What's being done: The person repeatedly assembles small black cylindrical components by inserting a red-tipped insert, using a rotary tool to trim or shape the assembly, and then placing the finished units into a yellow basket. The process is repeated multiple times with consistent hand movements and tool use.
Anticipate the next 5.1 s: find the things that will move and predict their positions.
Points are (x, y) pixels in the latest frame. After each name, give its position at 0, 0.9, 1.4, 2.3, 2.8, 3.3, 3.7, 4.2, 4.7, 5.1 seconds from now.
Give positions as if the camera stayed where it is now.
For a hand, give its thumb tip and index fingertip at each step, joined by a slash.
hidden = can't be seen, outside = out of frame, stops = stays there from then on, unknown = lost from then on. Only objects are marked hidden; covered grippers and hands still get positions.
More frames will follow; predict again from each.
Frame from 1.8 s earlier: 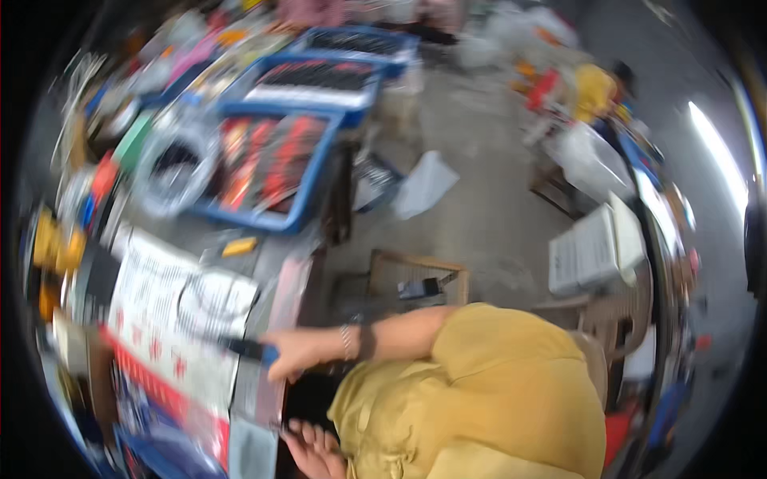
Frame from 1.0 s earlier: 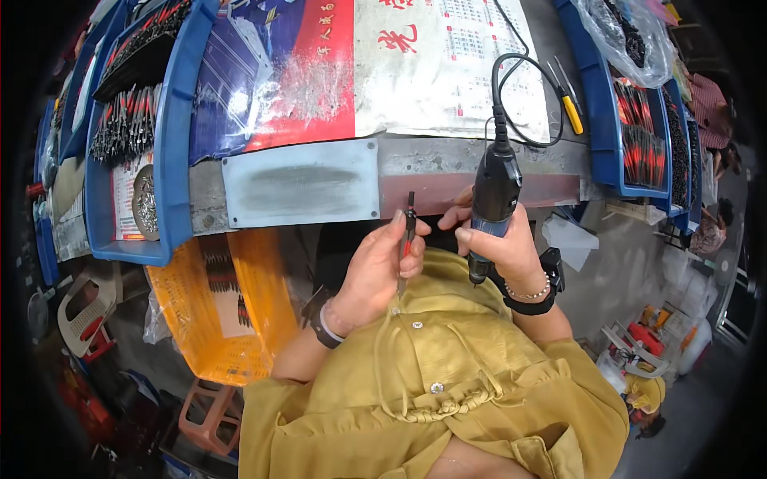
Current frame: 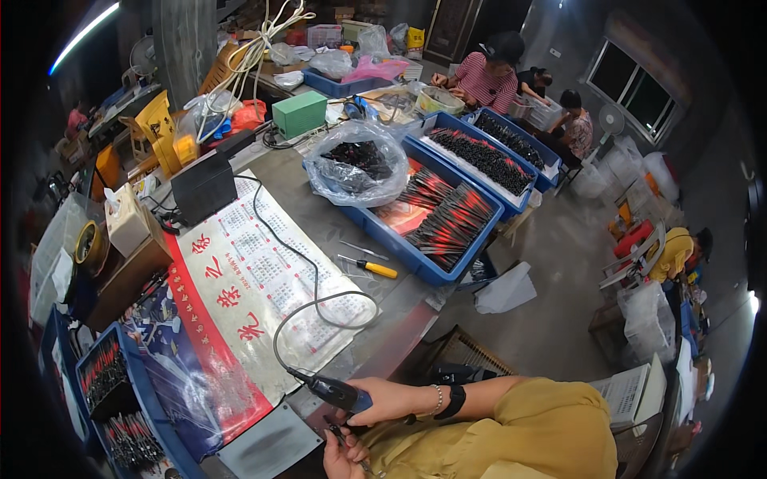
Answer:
blue and black corded rotary tool: (348, 398) (336, 393) (334, 392) (361, 411) (353, 444) (325, 456) (327, 454) (322, 456) (315, 450) (313, 447)
black and red drawing compass: (343, 442) (349, 440) (351, 439) (351, 435) (347, 424) stops
left hand: (327, 431)/(342, 426) (330, 427)/(350, 427) (330, 429)/(352, 427) (333, 427)/(357, 426) (350, 426)/(361, 419) (351, 425)/(363, 421) (350, 425)/(364, 430) (355, 425)/(367, 432) (361, 425)/(372, 434) (356, 424)/(368, 429)
right hand: (351, 421)/(335, 406) (338, 417)/(323, 397) (341, 416)/(329, 401) (364, 435)/(345, 410) (389, 470)/(351, 425) outside/(312, 445) (348, 476)/(324, 443) (339, 478)/(323, 445) (327, 475)/(316, 442) (339, 472)/(306, 431)

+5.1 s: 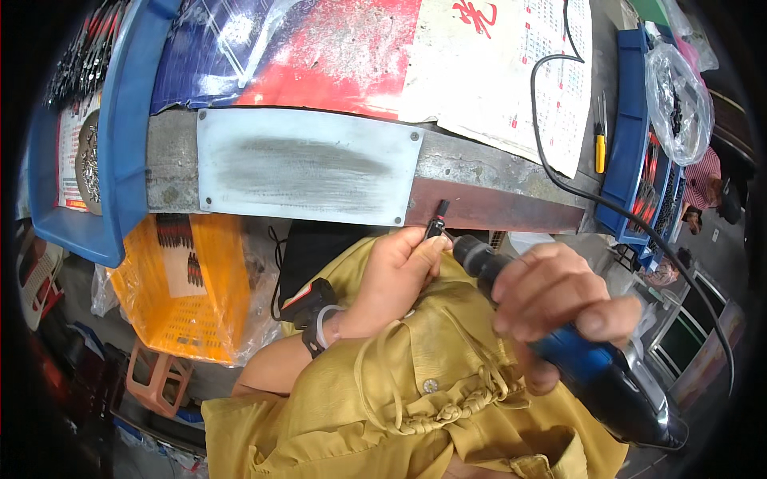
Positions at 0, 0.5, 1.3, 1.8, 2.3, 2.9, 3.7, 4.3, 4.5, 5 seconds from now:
blue and black corded rotary tool: (566, 347) (568, 352) (558, 350) (568, 332) (608, 184) (512, 93) (522, 110) stops
black and red drawing compass: (434, 229) (432, 229) (432, 230) (432, 233) (429, 240) (412, 218) (420, 210) (408, 219) (404, 222) (381, 209)
yellow-handled screwdriver: (600, 148) (600, 148) (600, 148) (600, 148) (600, 148) (600, 148) (515, 261) (490, 280) (487, 273) (443, 256)
left hand: (443, 241)/(445, 258) (440, 241)/(450, 248) (442, 242)/(451, 248) (442, 243)/(452, 251) (431, 253)/(428, 231) (402, 238)/(402, 214) (422, 226)/(437, 218) (416, 238)/(422, 213) (410, 233)/(409, 198) (382, 229)/(383, 200)
right hand: (522, 393)/(598, 324) (524, 392)/(601, 331) (516, 387)/(572, 337) (529, 370)/(578, 308) (545, 190)/(576, 137) (538, 120)/(559, 96) (508, 270)/(509, 238) (478, 285)/(487, 259) (472, 283)/(471, 251) (446, 279)/(441, 253)

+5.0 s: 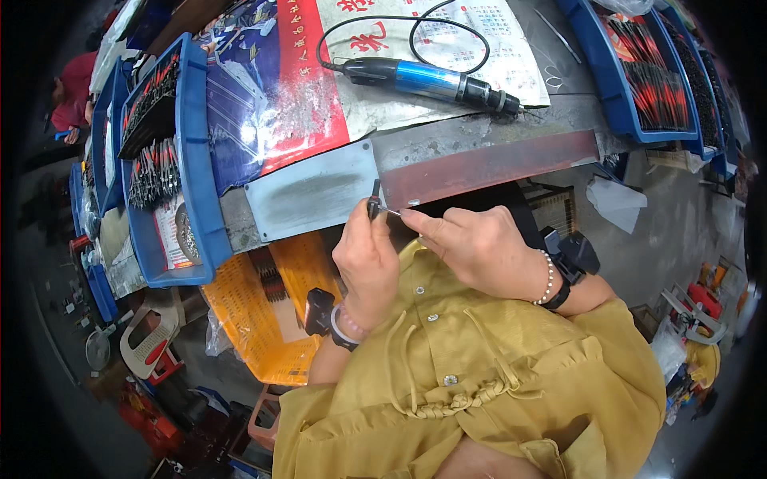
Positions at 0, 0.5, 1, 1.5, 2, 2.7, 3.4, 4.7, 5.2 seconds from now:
black and red drawing compass: (373, 207) (373, 207) (364, 205) (367, 211) (367, 214) (390, 214) (409, 239) (401, 245) (394, 234)
yellow-handled screwdriver: (422, 224) (443, 221) (431, 228) (418, 225) (411, 224) (569, 85) (561, 102) stops
left hand: (379, 221)/(371, 200) (381, 217)/(374, 202) (370, 212)/(384, 205) (373, 218)/(369, 206) (374, 222)/(369, 207) (390, 206)/(402, 192) (406, 243)/(417, 240) (395, 256)/(401, 249) (389, 239)/(393, 230)
right hand: (444, 246)/(421, 222) (425, 234)/(412, 208) (440, 237)/(418, 213) (427, 236)/(416, 220) (421, 239)/(403, 212) (567, 86)/(569, 64) (403, 276)/(428, 282) (394, 284)/(417, 291) (386, 266)/(403, 275)

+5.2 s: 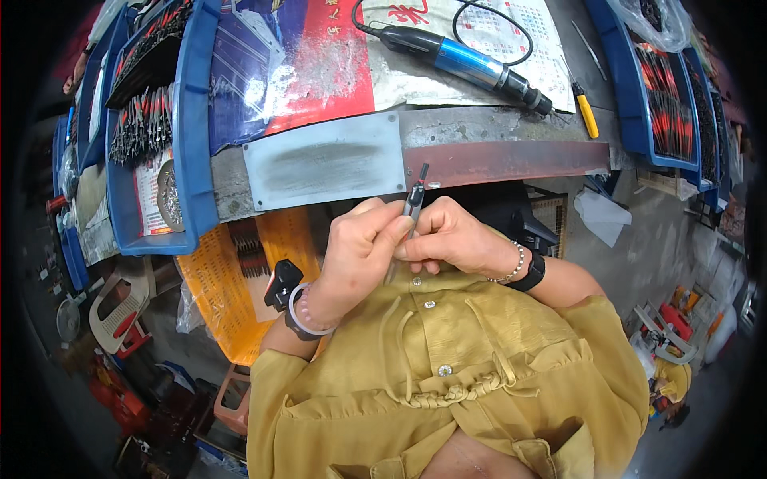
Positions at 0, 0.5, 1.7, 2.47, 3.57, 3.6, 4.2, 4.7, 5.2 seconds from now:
black and red drawing compass: (410, 216) (413, 226) (415, 215) (484, 193) (485, 177) (484, 176) (401, 199) (385, 245) (378, 240)
left hand: (404, 220)/(408, 211) (403, 237)/(406, 226) (414, 243)/(419, 224) (484, 195)/(485, 189) (493, 146)/(494, 146) (492, 146)/(493, 147) (398, 176)/(411, 164) (380, 225)/(394, 205) (375, 221)/(386, 200)
right hand: (398, 249)/(413, 261) (398, 267)/(413, 278) (458, 207)/(443, 186) (508, 153)/(488, 161) (505, 99)/(485, 112) (505, 99)/(484, 112) (490, 226)/(485, 218) (448, 207)/(445, 193) (598, 257)/(616, 251)

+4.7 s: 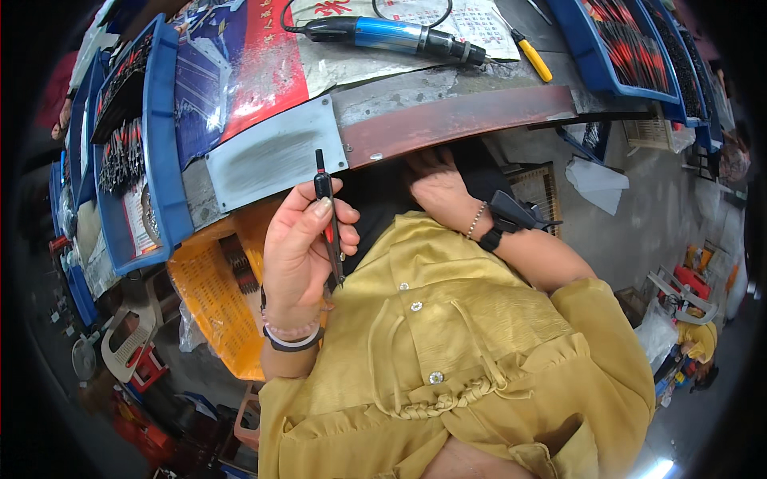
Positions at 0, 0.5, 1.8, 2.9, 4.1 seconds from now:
black and red drawing compass: (328, 222) (327, 220) (451, 206) (366, 158) (451, 138)
left hand: (318, 201)/(335, 182) (318, 201)/(331, 180) (448, 211)/(444, 200) (350, 126)/(388, 141) (432, 88)/(472, 118)
right hand: (419, 189)/(414, 175) (594, 220)/(613, 210) (466, 171)/(455, 179) (366, 87)/(369, 113) (462, 59)/(453, 78)

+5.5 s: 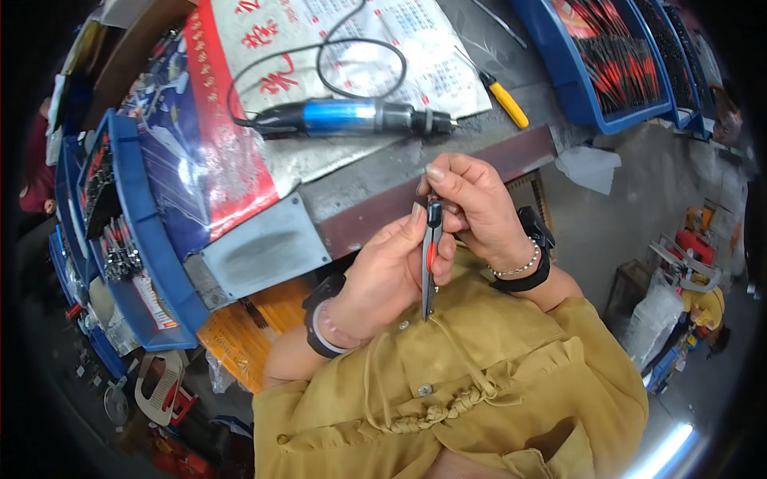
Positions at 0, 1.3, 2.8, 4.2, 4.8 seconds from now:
black and red drawing compass: (430, 251) (446, 257) (317, 333) (289, 332) (283, 337)
left hand: (414, 204)/(453, 222) (463, 237)/(477, 233) (288, 322)/(312, 315) (279, 332)/(279, 327) (270, 334)/(269, 327)
right hand: (434, 167)/(429, 189) (473, 183)/(470, 200) (279, 296)/(294, 301) (293, 210)/(300, 202) (275, 244)/(278, 234)

